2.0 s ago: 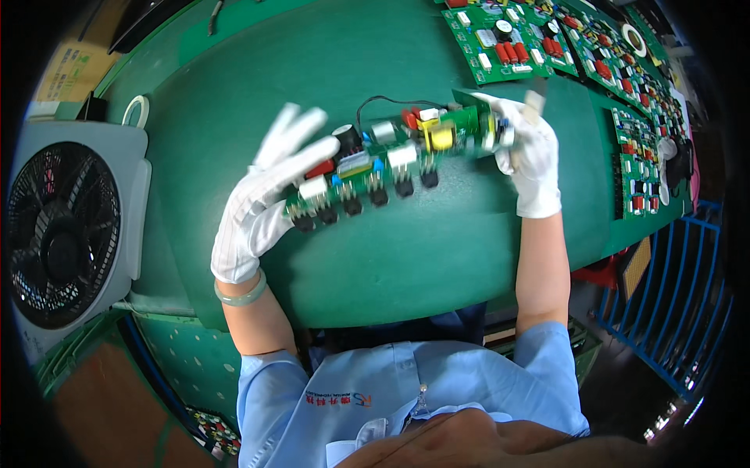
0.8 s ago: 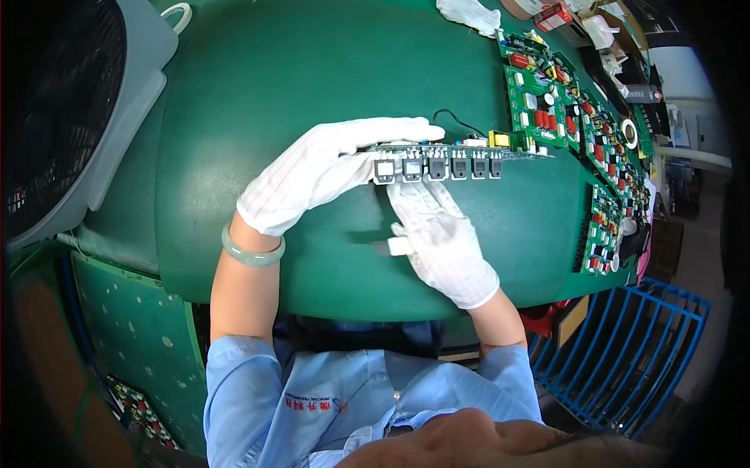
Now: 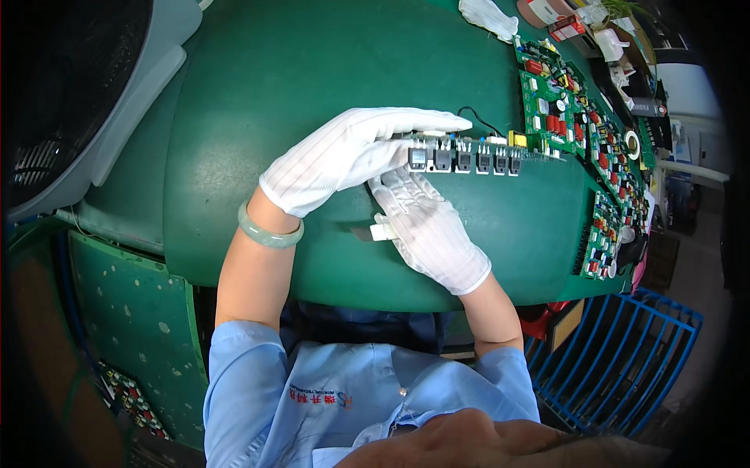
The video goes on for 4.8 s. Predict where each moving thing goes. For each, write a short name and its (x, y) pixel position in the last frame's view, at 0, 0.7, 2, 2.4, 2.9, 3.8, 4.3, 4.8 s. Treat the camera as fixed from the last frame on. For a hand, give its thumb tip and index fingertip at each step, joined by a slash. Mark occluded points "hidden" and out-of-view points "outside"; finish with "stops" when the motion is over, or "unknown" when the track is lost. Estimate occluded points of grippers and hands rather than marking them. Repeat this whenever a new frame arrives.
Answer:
green circuit board with transistors: (471, 147) (520, 264) (510, 274) (508, 274) (507, 274) (508, 279) (492, 274) (494, 280)
flat metal blade with taped handle: (376, 233) (455, 317) (462, 302) (462, 291) (465, 290) (425, 303) (441, 318) (470, 330)
left hand: (426, 160)/(449, 127) (459, 291)/(499, 259) (441, 292)/(495, 270) (439, 291)/(491, 270) (438, 295)/(483, 267) (446, 293)/(490, 275) (423, 274)/(465, 265) (422, 276)/(471, 275)
right hand: (389, 222)/(382, 182) (451, 326)/(475, 303) (461, 311)/(475, 296) (463, 301)/(474, 292) (462, 301)/(470, 294) (425, 315)/(433, 303) (436, 326)/(447, 323) (429, 317)/(414, 307)

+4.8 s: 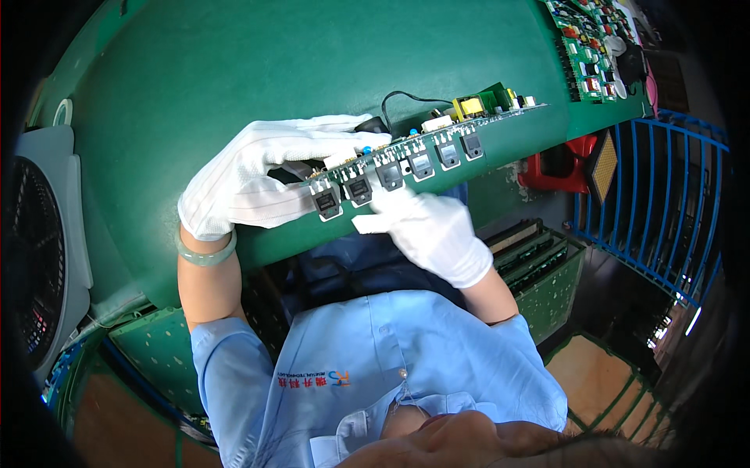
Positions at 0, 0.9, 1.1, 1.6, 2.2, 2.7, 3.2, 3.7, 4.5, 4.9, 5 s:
green circuit board with transistors: (420, 140) (452, 135) (422, 136) (396, 133) (395, 129) (392, 129) (389, 122) (416, 116) (428, 173) (409, 167) (414, 169)
flat metal blade with taped handle: (459, 217) (532, 218) (546, 224) (393, 253) (402, 241) (428, 244) (455, 231) (481, 202) (466, 182) (459, 179) (459, 177)
left hand: (322, 185)/(373, 151) (362, 246)/(387, 213) (328, 121)/(307, 26) (332, 161)/(344, 107) (329, 153)/(340, 98) (332, 155)/(337, 97) (330, 147)/(334, 91) (367, 155)/(353, 114) (453, 266)/(437, 239) (431, 257)/(426, 213) (439, 257)/(431, 214)
right hand: (399, 223)/(369, 221) (508, 199)/(501, 193) (524, 200)/(521, 159) (379, 235)/(384, 187) (413, 214)/(404, 173) (425, 220)/(414, 182) (452, 204)/(448, 170) (460, 205)/(481, 170) (472, 193)/(479, 179) (460, 193)/(467, 184) (461, 192)/(467, 182)

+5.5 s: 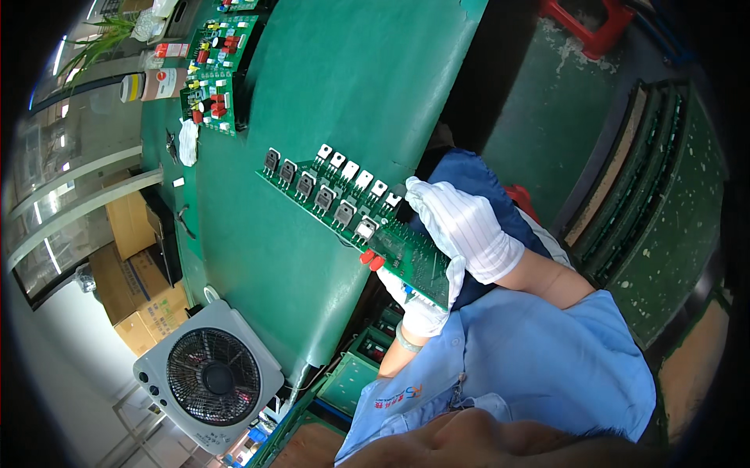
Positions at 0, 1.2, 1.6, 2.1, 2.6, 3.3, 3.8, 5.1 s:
flat metal blade with taped handle: (404, 193) (404, 195) (404, 196) (395, 205) (479, 155) (574, 131) (595, 149) (395, 195)
left hand: (463, 257)/(422, 230) (453, 258)/(409, 227) (454, 261)/(407, 229) (440, 266)/(399, 233) (450, 272)/(387, 253) (442, 270)/(369, 253) (443, 272)/(378, 253) (404, 273)/(384, 263)
right hand: (419, 204)/(417, 184) (422, 213)/(415, 186) (422, 216)/(414, 186) (415, 223)/(404, 202) (489, 165)/(482, 153) (567, 150)/(576, 138) (594, 154)/(598, 128) (419, 199)/(401, 183)

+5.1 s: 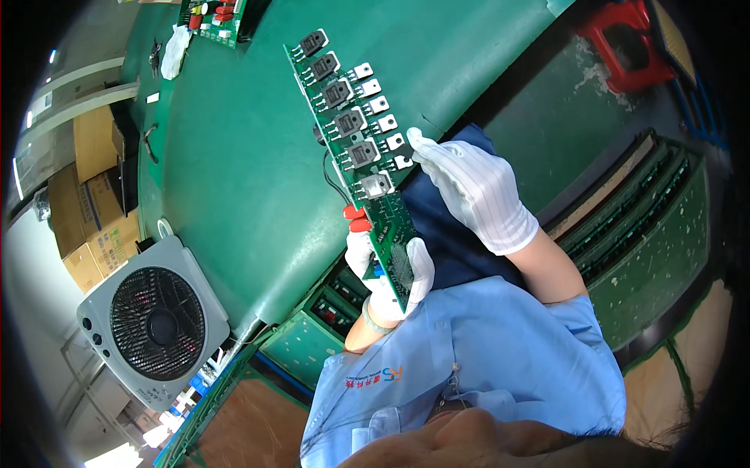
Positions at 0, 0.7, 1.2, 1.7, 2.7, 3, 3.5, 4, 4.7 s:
green circuit board with transistors: (361, 170) (359, 173) (353, 173) (351, 173) (354, 182) (352, 182) (353, 180) (341, 182) (327, 179)
left hand: (393, 241)/(371, 225) (415, 249)/(396, 232) (406, 251)/(388, 234) (363, 244)/(375, 234) (386, 254)/(395, 251) (382, 253)/(392, 250) (383, 252)/(397, 249) (367, 249)/(389, 242) (341, 252)/(367, 232)
right hand: (435, 164)/(423, 142) (436, 163)/(417, 143) (434, 162)/(414, 141) (441, 159)/(415, 141) (440, 159)/(411, 137) (439, 159)/(411, 142) (434, 161)/(410, 140) stops

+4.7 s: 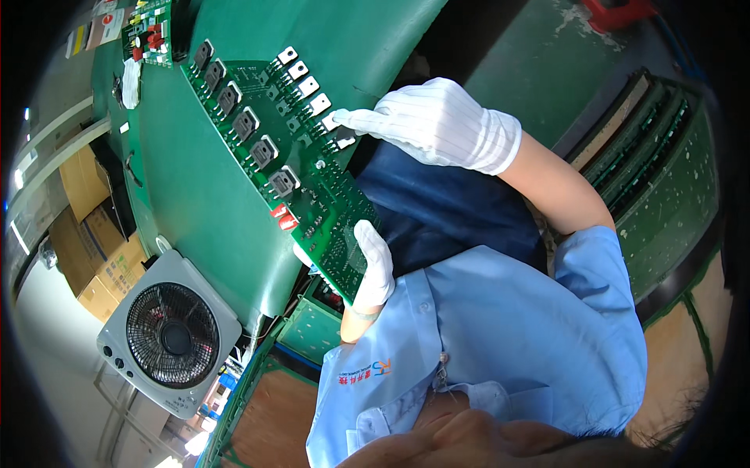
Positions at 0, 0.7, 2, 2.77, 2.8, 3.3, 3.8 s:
green circuit board with transistors: (293, 170) (298, 169) (302, 166) (315, 154) stops
left hand: (318, 240)/(345, 214) (315, 239)/(348, 209) (336, 231)/(355, 213) (371, 214)/(345, 201) (375, 213)/(344, 202) (383, 208)/(350, 207) (385, 209)/(350, 205)
right hand: (384, 127)/(343, 116) (387, 126)/(341, 118) (386, 127)/(346, 115) (382, 145)/(363, 121) stops

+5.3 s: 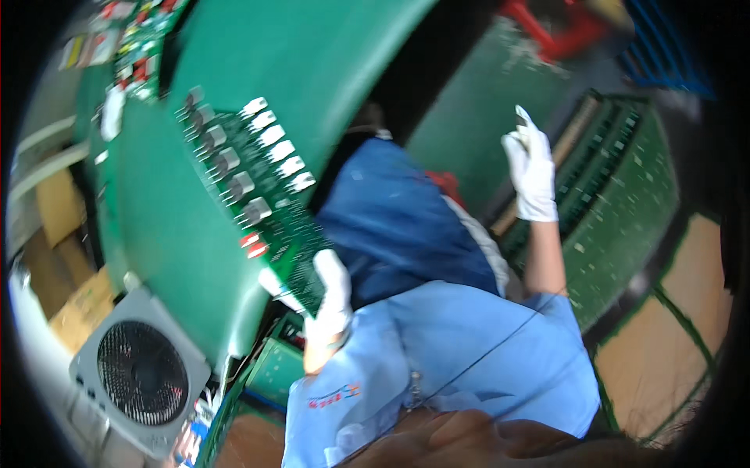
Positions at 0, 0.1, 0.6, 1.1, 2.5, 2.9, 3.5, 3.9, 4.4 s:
green circuit board with transistors: (264, 201) (273, 187) (279, 195) (277, 191) (280, 186) (284, 196) (287, 202) stops
flat metal blade with taped handle: (521, 123) (497, 137) (435, 151) (355, 173) (331, 174) (324, 168) (314, 173) stops
left hand: (298, 268)/(288, 245) (327, 250)/(287, 234) (295, 260)/(307, 233) (318, 273)/(308, 244) (372, 280)/(301, 242) (307, 242)/(334, 250) (321, 239)/(338, 225) (331, 246)/(333, 225) (341, 247)/(333, 226)
right hand: (511, 141)/(523, 117) (483, 146)/(484, 124) (373, 206)/(357, 200) (364, 183)/(351, 154) (350, 188)/(345, 172) (342, 176)/(335, 155) (339, 185)/(323, 157) stops

